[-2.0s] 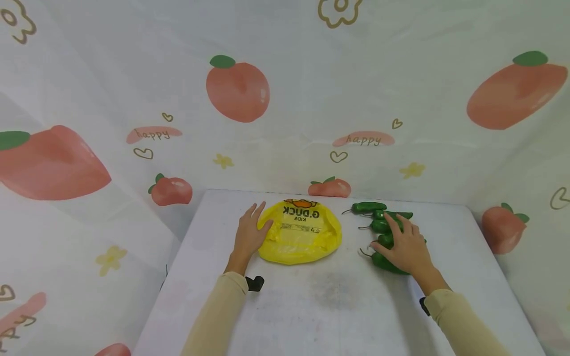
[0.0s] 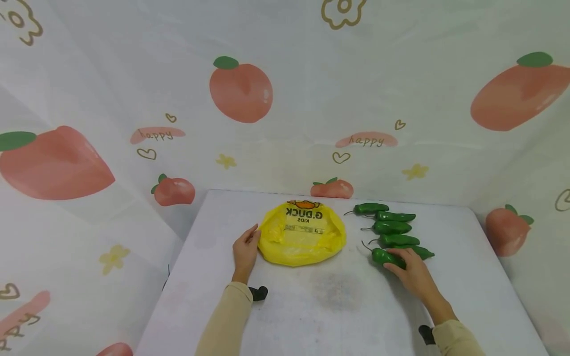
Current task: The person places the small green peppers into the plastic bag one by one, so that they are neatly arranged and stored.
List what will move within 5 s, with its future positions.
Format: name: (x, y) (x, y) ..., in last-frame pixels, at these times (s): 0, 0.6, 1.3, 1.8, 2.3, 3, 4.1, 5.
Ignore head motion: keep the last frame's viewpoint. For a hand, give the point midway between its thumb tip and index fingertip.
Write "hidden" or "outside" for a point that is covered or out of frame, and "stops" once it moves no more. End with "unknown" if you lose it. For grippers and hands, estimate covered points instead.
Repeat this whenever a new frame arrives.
small green pepper: (389, 258) (384, 238) (364, 222) (355, 210) (344, 207) (329, 209) (305, 215) (304, 221)
right hand: (386, 259) (382, 239) (362, 222) (352, 210) (341, 208) (324, 208) (302, 214) (300, 215)

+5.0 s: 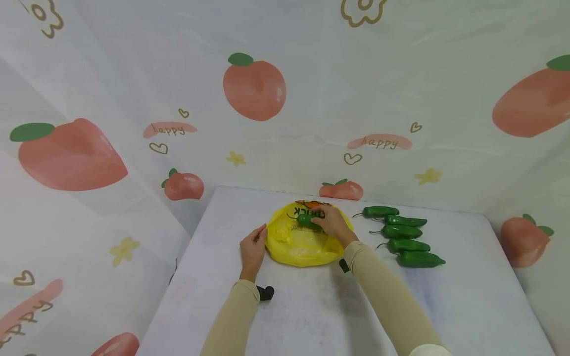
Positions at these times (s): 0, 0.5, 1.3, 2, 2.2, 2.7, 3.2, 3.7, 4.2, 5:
right hand: (309, 215) (312, 213) (328, 210) (348, 217) (353, 220) (369, 228) (384, 237) (396, 246) (408, 254) (411, 260)

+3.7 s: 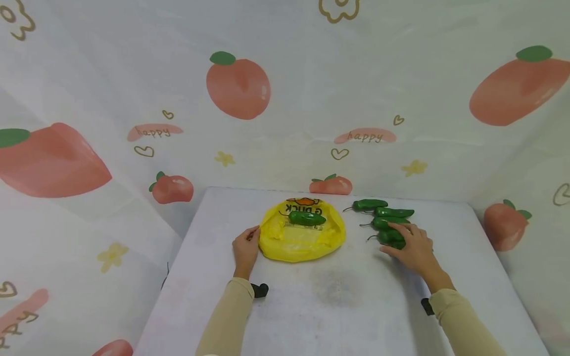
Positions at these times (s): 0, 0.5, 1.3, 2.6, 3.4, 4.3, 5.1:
small green pepper: (410, 249) (410, 249) (403, 250) (387, 238) (369, 226) (335, 219) (317, 221)
right hand: (385, 238) (397, 245) (401, 251) (386, 239) (369, 225) (334, 218) (314, 221)

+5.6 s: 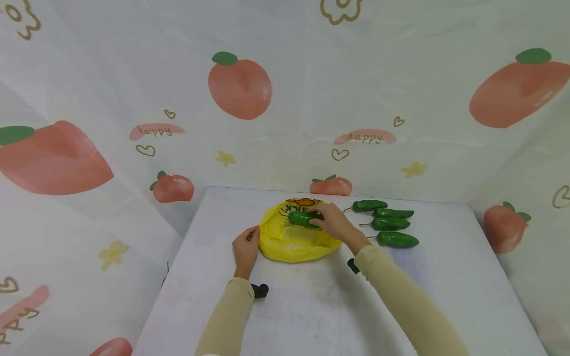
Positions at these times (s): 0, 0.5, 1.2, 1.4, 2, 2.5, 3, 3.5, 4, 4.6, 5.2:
right hand: (306, 218) (302, 220) (298, 224) (298, 222) (300, 219) (299, 213) (303, 210) (312, 210) (324, 211) (336, 216) (355, 217)

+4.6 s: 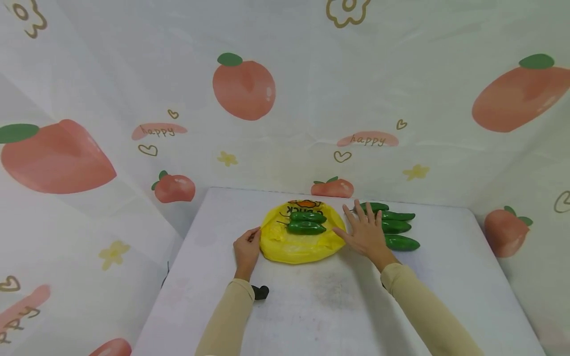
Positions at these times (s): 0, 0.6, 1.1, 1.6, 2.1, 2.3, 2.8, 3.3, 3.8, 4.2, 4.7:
small green pepper: (399, 242) (399, 242) (399, 242) (399, 242) (399, 242) (399, 242) (397, 241) (397, 242) (393, 242) (391, 235) (381, 228)
right hand: (338, 218) (356, 219) (369, 229) (379, 236) (387, 240) (388, 240) (390, 243) (390, 243) (386, 244) (384, 236) (374, 227)

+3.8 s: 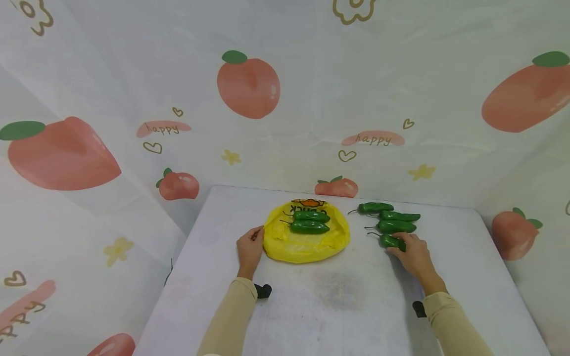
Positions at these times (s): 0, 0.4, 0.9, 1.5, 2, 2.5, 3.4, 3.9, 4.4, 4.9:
small green pepper: (398, 243) (395, 235) (386, 229) (373, 224) (359, 225) (343, 226) (321, 228) (310, 229) stops
right hand: (391, 244) (389, 237) (379, 228) (364, 223) (349, 224) (333, 225) (312, 228) (302, 230) (295, 231) (294, 233)

